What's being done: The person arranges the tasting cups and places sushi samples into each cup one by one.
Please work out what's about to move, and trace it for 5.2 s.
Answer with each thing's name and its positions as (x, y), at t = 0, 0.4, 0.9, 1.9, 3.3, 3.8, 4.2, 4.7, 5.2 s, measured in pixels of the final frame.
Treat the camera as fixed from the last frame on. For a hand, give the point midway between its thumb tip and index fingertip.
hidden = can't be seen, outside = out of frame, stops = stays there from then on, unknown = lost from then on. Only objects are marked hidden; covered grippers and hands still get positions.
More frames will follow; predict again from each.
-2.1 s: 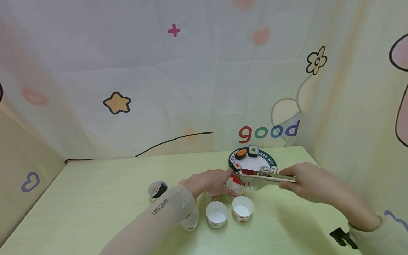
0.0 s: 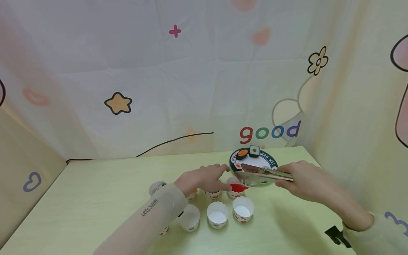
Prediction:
metal tongs: (264, 175) (267, 171) (272, 168) (279, 167) (280, 168) (280, 168) (279, 168) (276, 168) (270, 168)
round sushi roll with multicolored center: (265, 170) (265, 170) (265, 170) (265, 170) (265, 170) (265, 170) (264, 170) (260, 169) (253, 167)
left hand: (231, 176) (223, 175) (210, 175) (179, 189) (164, 215) stops
right hand: (272, 178) (274, 176) (279, 174) (287, 171) (287, 172) (285, 172) (285, 172) (281, 171) (275, 171)

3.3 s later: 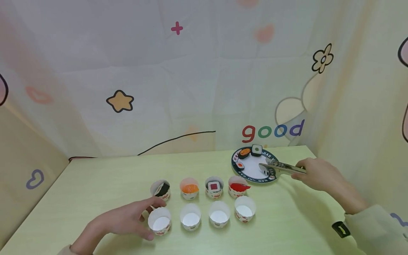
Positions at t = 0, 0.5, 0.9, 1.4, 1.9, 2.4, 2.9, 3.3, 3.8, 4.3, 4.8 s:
metal tongs: (282, 168) (282, 168) (282, 168) (279, 167) (273, 168) (265, 168) (259, 169) (253, 172) (242, 178) (231, 183) (220, 188)
round sushi roll with multicolored center: (267, 171) (267, 171) (267, 170) (263, 169) (256, 167) (246, 166) (240, 166) (235, 167) (225, 173) (215, 178) (204, 184)
right hand: (289, 172) (288, 172) (288, 172) (284, 171) (278, 171) (272, 172) (267, 172) (261, 174) (251, 179) (241, 183) (232, 190)

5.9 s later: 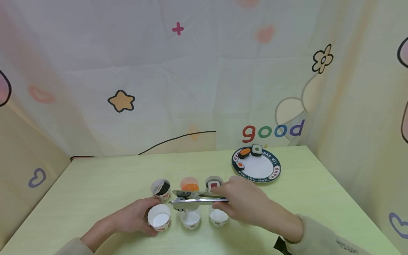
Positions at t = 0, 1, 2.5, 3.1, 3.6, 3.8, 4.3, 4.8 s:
metal tongs: (199, 198) (182, 206) (178, 208) (178, 207) (183, 204) (186, 200) (198, 194) (208, 186)
round sushi roll with multicolored center: (182, 197) (167, 203) (161, 213) (162, 219) stops
right hand: (214, 198) (200, 203) (195, 205) (195, 203) (200, 201) (203, 198) (211, 194) (220, 185)

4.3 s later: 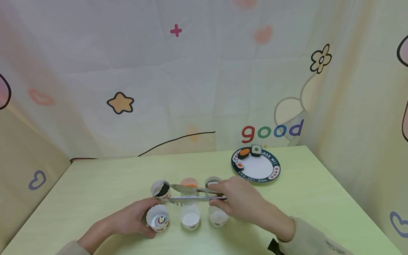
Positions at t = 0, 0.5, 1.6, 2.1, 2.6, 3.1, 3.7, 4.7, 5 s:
metal tongs: (198, 195) (207, 187) (233, 173) (243, 167) (250, 163) (254, 163) stops
left hand: (165, 216) (166, 214) (177, 213) (186, 210) (190, 208) (191, 210) stops
right hand: (211, 195) (220, 186) (241, 174) (250, 169) (257, 167) (262, 167) stops

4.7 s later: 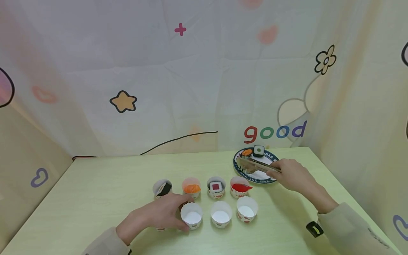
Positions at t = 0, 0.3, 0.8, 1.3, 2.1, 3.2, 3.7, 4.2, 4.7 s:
metal tongs: (258, 165) (258, 165) (254, 167) (249, 170) (242, 177) (229, 193) (224, 198) (220, 203) (216, 205)
small sushi roll with orange-red center: (243, 164) (243, 163) (238, 163) (232, 165) (224, 171) (210, 186) (204, 192) (200, 197) (196, 201)
right hand: (265, 171) (264, 171) (261, 171) (257, 172) (251, 179) (237, 191) (235, 198) (231, 202) (229, 205)

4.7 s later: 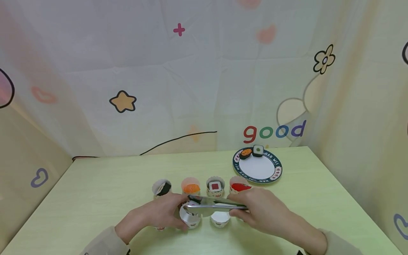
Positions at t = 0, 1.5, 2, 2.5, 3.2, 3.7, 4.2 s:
metal tongs: (215, 205) (212, 209) (213, 207) (220, 201) (232, 192) (236, 187) (241, 183)
small sushi roll with orange-red center: (196, 200) (190, 215) stops
left hand: (195, 212) (194, 211) (195, 211) (193, 212) (195, 211) (201, 208) (207, 207)
right hand: (229, 204) (226, 207) (227, 206) (233, 200) (239, 191) (246, 187) (250, 184)

